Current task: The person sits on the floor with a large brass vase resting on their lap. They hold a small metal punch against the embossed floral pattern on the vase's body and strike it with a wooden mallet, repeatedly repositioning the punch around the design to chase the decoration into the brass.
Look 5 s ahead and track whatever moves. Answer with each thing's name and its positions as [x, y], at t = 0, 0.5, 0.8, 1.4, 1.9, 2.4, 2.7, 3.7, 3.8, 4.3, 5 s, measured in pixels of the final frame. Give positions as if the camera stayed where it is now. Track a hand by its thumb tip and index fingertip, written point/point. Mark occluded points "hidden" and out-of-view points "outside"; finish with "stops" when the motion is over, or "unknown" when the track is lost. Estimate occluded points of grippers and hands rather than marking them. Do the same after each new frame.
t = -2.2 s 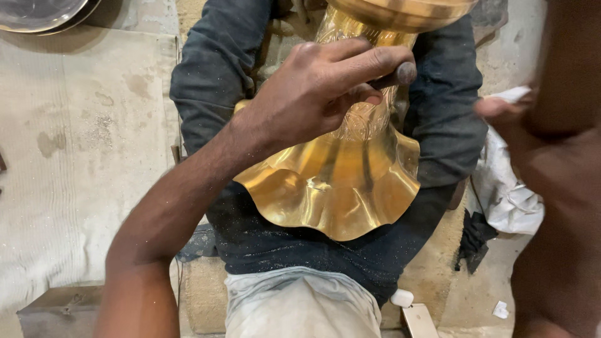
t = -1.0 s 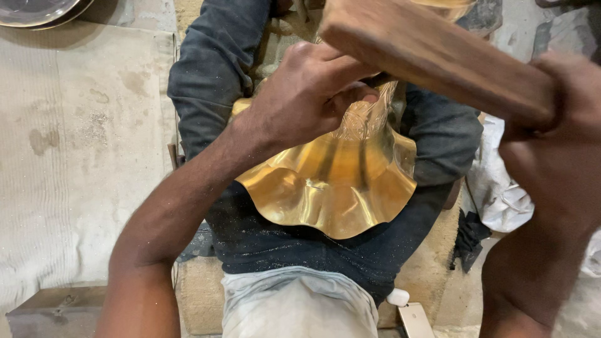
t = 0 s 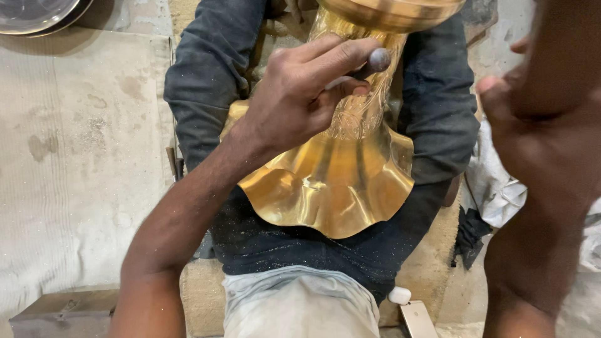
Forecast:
small metal punch: [369, 68] [358, 65] [351, 68] [327, 65] [316, 68] [314, 77] hidden hidden hidden hidden hidden
wooden mallet stick: [563, 52] [501, 47] [405, 40] [341, 10] [334, 18] [369, 48] [348, 45] [421, 62] [404, 55] [411, 70] [400, 72]
left hand: [357, 78]/[372, 48] [341, 73]/[359, 55] [354, 76]/[354, 57] [345, 75]/[343, 53] [337, 79]/[332, 59] [336, 79]/[327, 65] [334, 82]/[328, 68] [340, 79]/[354, 66] [339, 79]/[352, 66] [329, 74]/[333, 69] [322, 78]/[332, 63]
right hand: [505, 92]/[518, 71] [503, 90]/[516, 58] [512, 99]/[511, 55] [490, 88]/[499, 53] [464, 106]/[468, 85] [463, 104]/[472, 64] [468, 101]/[472, 59] [505, 125]/[525, 78] [502, 119]/[525, 69] [490, 131]/[526, 87] [516, 126]/[537, 72]

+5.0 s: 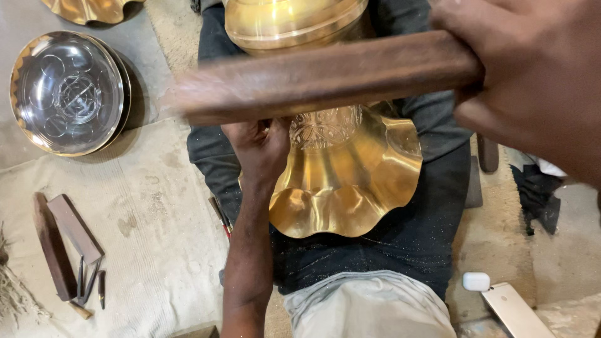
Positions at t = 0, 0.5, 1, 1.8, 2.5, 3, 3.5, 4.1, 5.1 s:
large brass vase: [319, 120] [319, 120] [319, 120] [321, 113] [341, 101] [312, 116] [333, 138] stops
small metal punch: hidden hidden [234, 126] [251, 196] [215, 129] [206, 128] [291, 82] [364, 100] [346, 106]
wooden mallet stick: [333, 77] [346, 74] [456, 128] [453, 152] [445, 215] [418, 219] [525, 113] [454, 67] [405, 78]
left hand: [286, 103]/[286, 90] [289, 110]/[283, 101] [254, 134]/[238, 120] [265, 189]/[249, 185] [223, 124]/[210, 115] [221, 118]/[210, 113] [314, 99]/[305, 73] [356, 113]/[381, 80] [339, 116]/[354, 91]
right hand: [463, 79]/[445, 29] [475, 89]/[452, 28] [424, 193]/[433, 185] [433, 167]/[416, 154] [387, 222]/[383, 208] [369, 268]/[360, 246] [462, 190]/[484, 169] [449, 136]/[488, 92] [442, 119]/[454, 86]

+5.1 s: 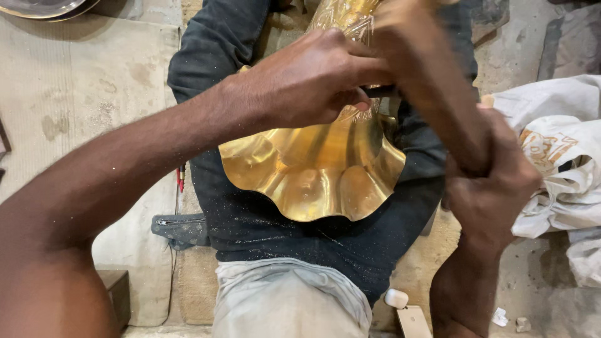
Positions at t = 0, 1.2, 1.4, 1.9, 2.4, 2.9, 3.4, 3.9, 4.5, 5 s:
small metal punch: [377, 91] [373, 84] [375, 82] [373, 79] [371, 76] [374, 70] [372, 66] [372, 65] [369, 64] [366, 60]
wooden mallet stick: [439, 89] [439, 78] [439, 73] [437, 71] [436, 67] [449, 61] [448, 57] [450, 58] [558, 62] [569, 77]
left hand: [365, 99]/[395, 79] [361, 91]/[391, 74] [362, 85]/[399, 68] [363, 87]/[387, 68] [363, 86]/[382, 66] [363, 81]/[382, 61] [362, 77]/[379, 58] [360, 73]/[382, 54] [360, 79]/[370, 61] [361, 72]/[375, 52]
right hand: [453, 144]/[485, 116] [454, 128]/[499, 101] [457, 125]/[505, 99] [458, 118]/[493, 91] [465, 115]/[499, 89] [470, 111]/[508, 74] [469, 100]/[504, 65] [476, 109]/[513, 69] [475, 103]/[519, 61] [480, 100]/[514, 75]

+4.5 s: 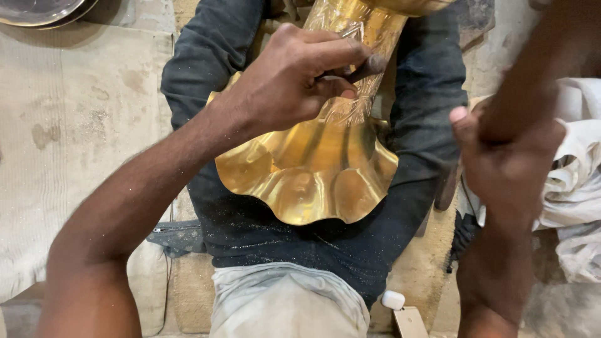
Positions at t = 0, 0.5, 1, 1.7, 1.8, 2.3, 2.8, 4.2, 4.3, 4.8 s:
small metal punch: [362, 71] [360, 68] [355, 63] [353, 63] [351, 64] [352, 74] [339, 74] [350, 64] [347, 64] [338, 72]
wooden mallet stick: [540, 70] [551, 84] [493, 53] [463, 50] [466, 52] [548, 54] [414, 61] [491, 58] [433, 60] [393, 59]
left hand: [354, 86]/[363, 69] [354, 80]/[368, 60] [349, 73]/[364, 53] [352, 82]/[357, 62] [350, 83]/[358, 61] [348, 89]/[366, 62] [349, 88]/[356, 67] [351, 78]/[353, 58] [345, 80]/[344, 62] [345, 87]/[342, 67]
right hand: [464, 108]/[504, 69] [468, 105]/[500, 82] [467, 108]/[511, 89] [470, 105]/[508, 82] [470, 106]/[510, 89] [484, 110]/[520, 80] [467, 108]/[492, 75] [469, 94]/[500, 70] [467, 97]/[496, 78] [483, 122]/[483, 84]

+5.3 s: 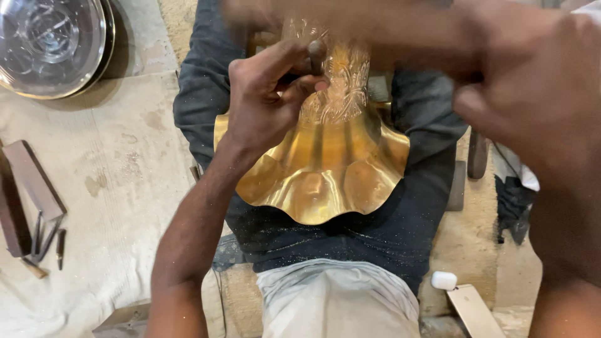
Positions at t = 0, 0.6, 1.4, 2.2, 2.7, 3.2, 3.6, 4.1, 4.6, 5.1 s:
small metal punch: [316, 59] [305, 66] [302, 67] [298, 66] [296, 66] [296, 68] [294, 69] [296, 70] [292, 68] [294, 80]
wooden mallet stick: [366, 28] [354, 30] [406, 33] [412, 36] [398, 37] [336, 28] [420, 43] [399, 40] [369, 22] [350, 47]
left hand: [325, 74]/[321, 46] [320, 77]/[316, 54] [320, 84]/[309, 64] [313, 81]/[307, 63] [309, 76]/[305, 60] [310, 80]/[305, 64] [307, 79]/[302, 63] [317, 87]/[304, 67] [301, 80]/[301, 71] [313, 86]/[303, 72]
right hand: [475, 65]/[475, 32] [456, 72]/[456, 33] [458, 78]/[463, 43] [466, 79]/[462, 42] [444, 76]/[447, 29] [462, 91]/[456, 63] [458, 85]/[454, 42] [455, 81]/[439, 32] [448, 71]/[451, 26] [468, 78]/[460, 14]

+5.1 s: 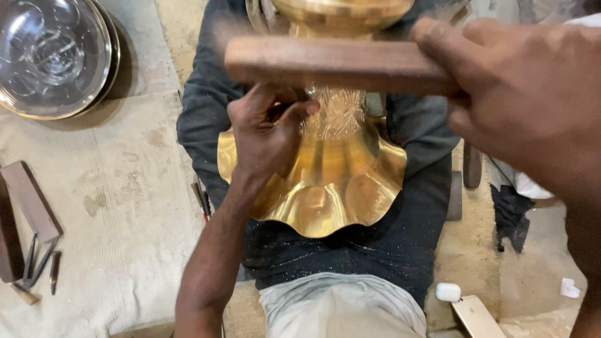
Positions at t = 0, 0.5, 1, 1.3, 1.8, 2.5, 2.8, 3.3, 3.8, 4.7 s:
small metal punch: [297, 95] [295, 94] [298, 93] [294, 92] [294, 99] [294, 96] [289, 95] [286, 101] [288, 95] [254, 84]
wooden mallet stick: [349, 64] [352, 61] [351, 61] [340, 55] [340, 64] [334, 64] [331, 58] [332, 68] [334, 61] [377, 61]
left hand: [316, 100]/[305, 88] [313, 96]/[302, 85] [312, 99]/[304, 88] [312, 98]/[304, 86] [312, 102]/[301, 95] [310, 102]/[301, 93] [310, 102]/[300, 88] [306, 106]/[297, 101] [304, 100]/[293, 89] [275, 91]/[263, 80]
right hand: [461, 89]/[450, 33] [463, 84]/[451, 32] [455, 84]/[427, 25] [451, 86]/[436, 34] [452, 88]/[433, 37] [442, 87]/[418, 45] [444, 88]/[422, 44] [444, 97]/[425, 43] [451, 87]/[428, 41] [471, 100]/[458, 45]

